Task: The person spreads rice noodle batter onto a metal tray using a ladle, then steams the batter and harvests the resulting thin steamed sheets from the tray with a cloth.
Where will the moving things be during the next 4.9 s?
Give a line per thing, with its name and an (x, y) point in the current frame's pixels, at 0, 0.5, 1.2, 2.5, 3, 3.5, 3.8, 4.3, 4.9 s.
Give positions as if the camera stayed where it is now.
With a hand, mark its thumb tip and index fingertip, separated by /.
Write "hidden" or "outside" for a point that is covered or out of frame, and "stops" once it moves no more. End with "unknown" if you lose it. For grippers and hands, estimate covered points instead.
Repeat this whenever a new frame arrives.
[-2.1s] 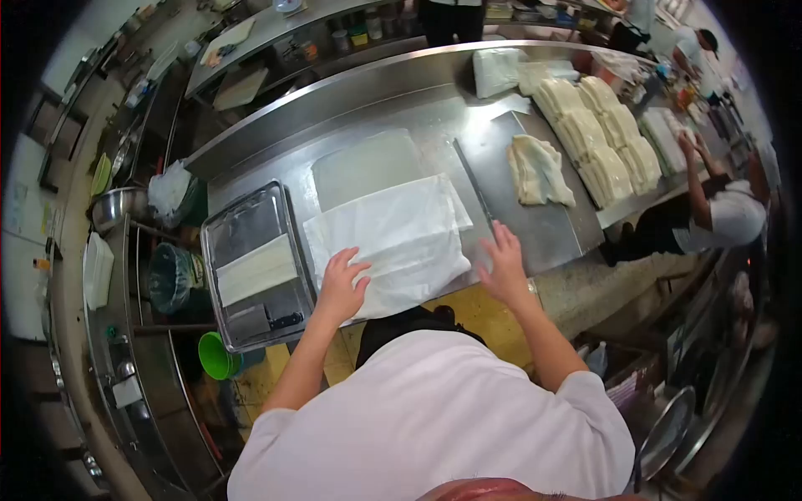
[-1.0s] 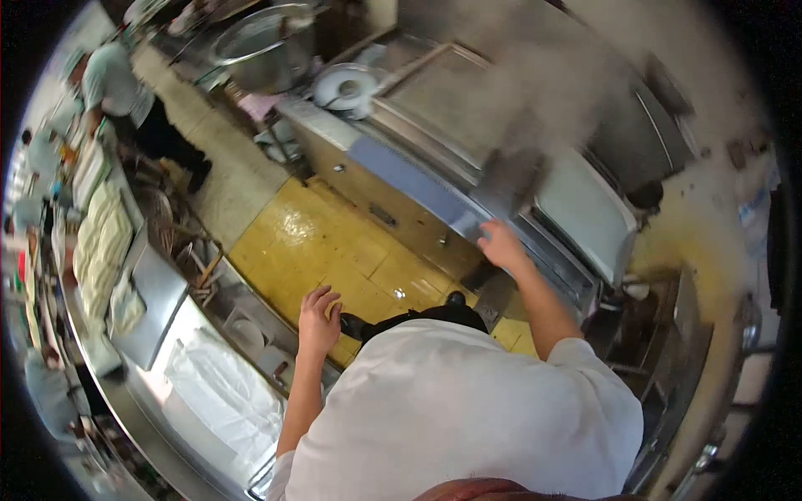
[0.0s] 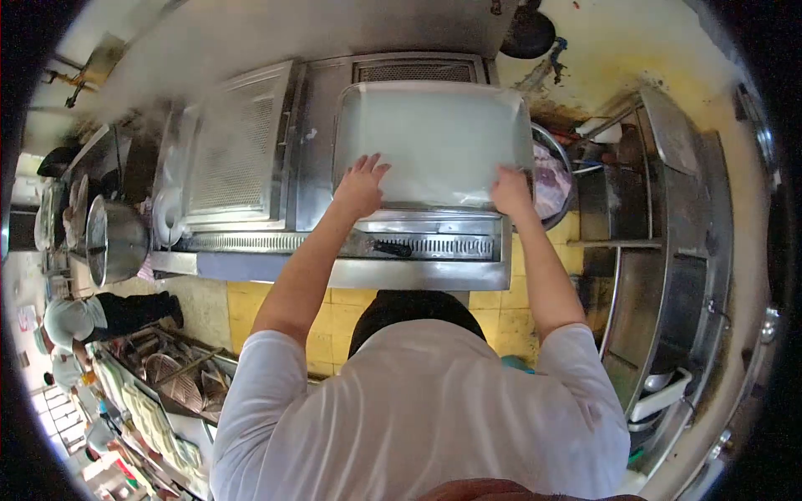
thin white steaming cloth: (432, 150) (435, 151) (440, 160) (440, 167) (440, 158) (443, 71) (283, 67) (83, 239) (68, 292)
left hand: (381, 180)/(386, 166) (374, 201)/(367, 198) (386, 109)/(382, 107) (366, 151)/(373, 148) (350, 135)/(347, 133) (211, 19)/(221, 22) (74, 80)/(91, 68) (26, 219)/(31, 216) (28, 250)/(31, 243)
right hand: (498, 178)/(501, 168) (500, 189)/(505, 190) (495, 116)/(496, 114) (515, 155)/(513, 150) (536, 133)/(533, 128) (664, 21)/(648, 2) unknown

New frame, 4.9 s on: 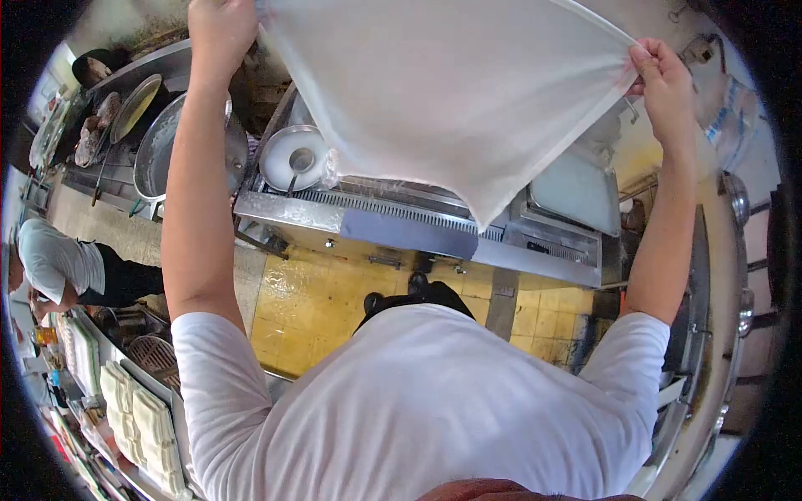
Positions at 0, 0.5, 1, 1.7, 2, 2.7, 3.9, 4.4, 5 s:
thin white steaming cloth: (445, 88) (421, 64) (406, 178) (412, 141) (415, 133) (408, 124) (408, 124) (412, 134) (412, 139)
left hand: outside (258, 9)/(258, 13) (340, 142)/(338, 144) (363, 86)/(358, 87) (368, 76)/(365, 76) (359, 68)/(358, 66) (358, 129)/(359, 124) (352, 155)/(356, 146) (348, 152)/(347, 147)
right hand: (634, 46)/(626, 44) (583, 82)/(578, 83) (473, 173)/(475, 175) (477, 124)/(482, 125) (477, 110)/(484, 114) (442, 100)/(453, 96) (368, 146)/(365, 143) (472, 175)/(468, 173) (503, 119)/(507, 122)

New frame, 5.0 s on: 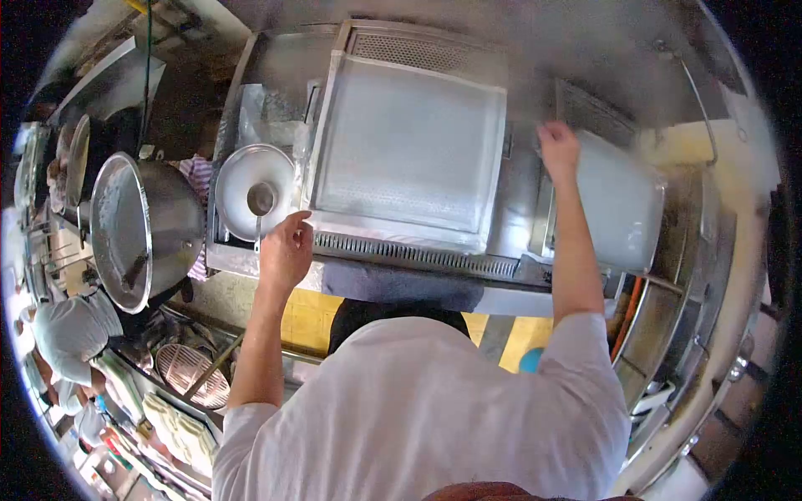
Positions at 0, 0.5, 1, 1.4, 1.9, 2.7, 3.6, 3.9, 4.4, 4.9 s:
thin white steaming cloth: (407, 150) (407, 150) (391, 164) (375, 169) (396, 161) stops
long ladle with wooden handle: (135, 269) (135, 269) (135, 269) (135, 269) (135, 269) (135, 269) (135, 269) (135, 269) (114, 258) (129, 290)
left hand: (306, 228)/(305, 216) (296, 287)/(292, 275) (269, 303)/(269, 291) (249, 327)/(248, 317) (288, 320)/(287, 308) (324, 346)/(320, 333) (185, 336)/(182, 330) (130, 324)/(122, 318) (137, 317)/(131, 309) (136, 315)/(131, 309)
right hand: (541, 126)/(546, 126) (490, 97)/(506, 70) (467, 211)/(490, 181) (322, 204)/(323, 208) (487, 227)/(486, 221) (462, 114)/(482, 84) (252, 261)/(244, 219) (143, 306)/(108, 301) (105, 274)/(109, 260) (120, 314)/(123, 310)

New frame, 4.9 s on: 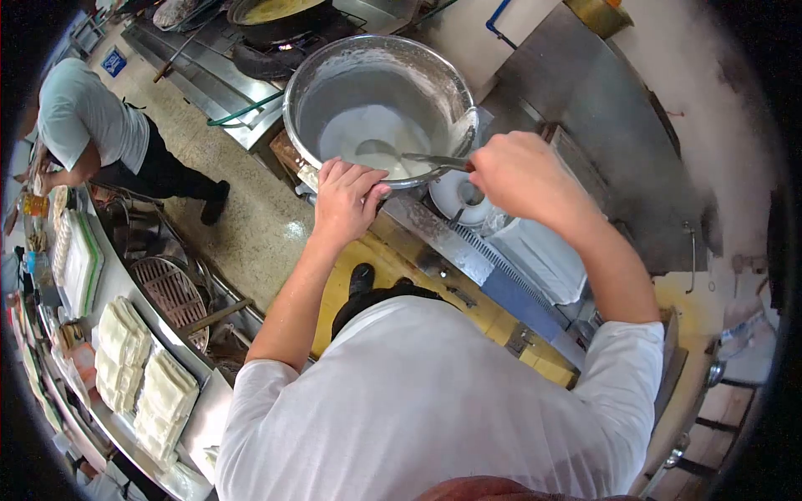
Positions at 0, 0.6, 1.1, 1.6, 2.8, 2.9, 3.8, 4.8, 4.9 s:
long ladle with wooden handle: (429, 159) (438, 157) (443, 143) (440, 138) (416, 150) (430, 148) (482, 139) (349, 67) (339, 69)
small metal dipper cup: (470, 193) (470, 193) (470, 193) (470, 193) (470, 193) (470, 193) (470, 193) (488, 171) (511, 141)
left hand: (388, 186)/(382, 175) (387, 186)/(384, 176) (391, 185)/(385, 175) (391, 186)/(384, 176) (390, 186)/(384, 178) (390, 186)/(386, 178) (505, 148)/(522, 149) (361, 43)/(359, 38) (346, 47)/(344, 41)
right hand: (486, 175)/(494, 176) (497, 180)/(493, 180) (495, 176)/(489, 171) (485, 182)/(481, 181) (479, 184)/(480, 193) (489, 194)/(486, 196) (533, 209)/(526, 196) (487, 180)/(483, 181) (506, 158)/(505, 158)

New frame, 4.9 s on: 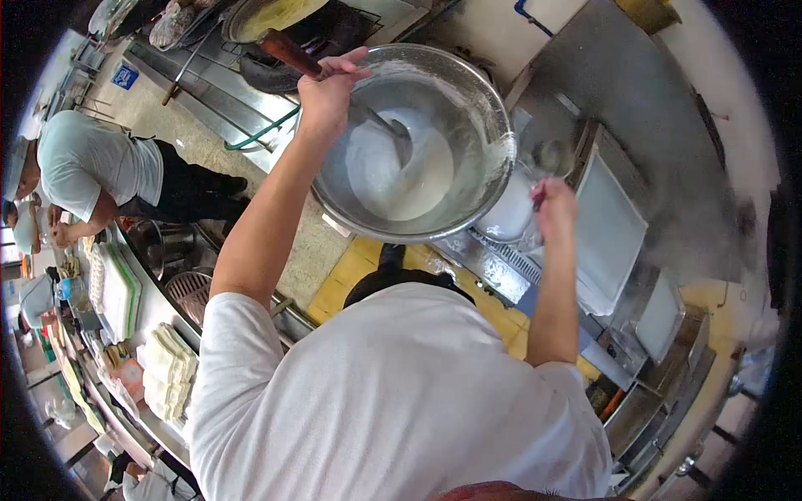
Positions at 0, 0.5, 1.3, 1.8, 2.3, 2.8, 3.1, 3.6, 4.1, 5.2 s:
long ladle with wooden handle: (351, 98) (313, 125) (295, 144) (302, 139) (337, 137) stops
small metal dipper cup: (551, 159) (404, 109) (384, 193) (384, 198) (525, 168) (636, 239) (633, 248) (629, 255) (621, 261) (657, 261)
left hand: (354, 73)/(349, 68) (317, 116)/(314, 106) (294, 133)/(291, 133) (303, 127)/(299, 112) (275, 169)/(275, 155) (348, 274)/(347, 275) (388, 305)/(385, 307) (394, 294)/(390, 295) (388, 281)/(385, 282) (585, 256)/(583, 228)
right hand: (546, 181)/(545, 180) (439, 121)/(435, 119) (423, 196)/(422, 193) (430, 203)/(424, 208) (563, 208)/(554, 208) (635, 262)/(633, 261) (624, 263)/(623, 263) (620, 265)/(621, 269) (616, 274)/(615, 276) (634, 277)/(634, 268)

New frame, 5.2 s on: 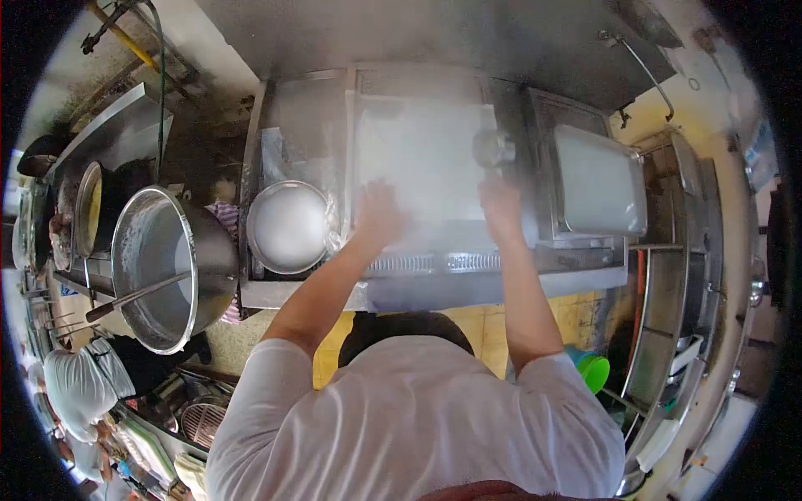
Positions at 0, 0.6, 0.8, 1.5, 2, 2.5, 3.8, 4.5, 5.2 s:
small metal dipper cup: (493, 149) (507, 173) (493, 177) (242, 264) (108, 303) (273, 241) (302, 266) hidden hidden
steel steamer lid with rag on its handle: hidden hidden hidden outside outside outside outside (389, 155) (433, 148)
left hand: (410, 211)/(388, 185) (391, 176)/(360, 158) (325, 210)/(309, 204) (259, 345)/(248, 338) (244, 497)/(240, 497) outside outside (397, 129)/(367, 110) (447, 113)/(432, 96)
right hand: (482, 189)/(483, 177) (503, 212)/(505, 205) (495, 207)/(490, 202) (310, 265)/(300, 252) (152, 277)/(145, 266) (294, 239)/(291, 232) (567, 206)/(569, 201) (567, 345)/(573, 339) (541, 395)/(543, 394)

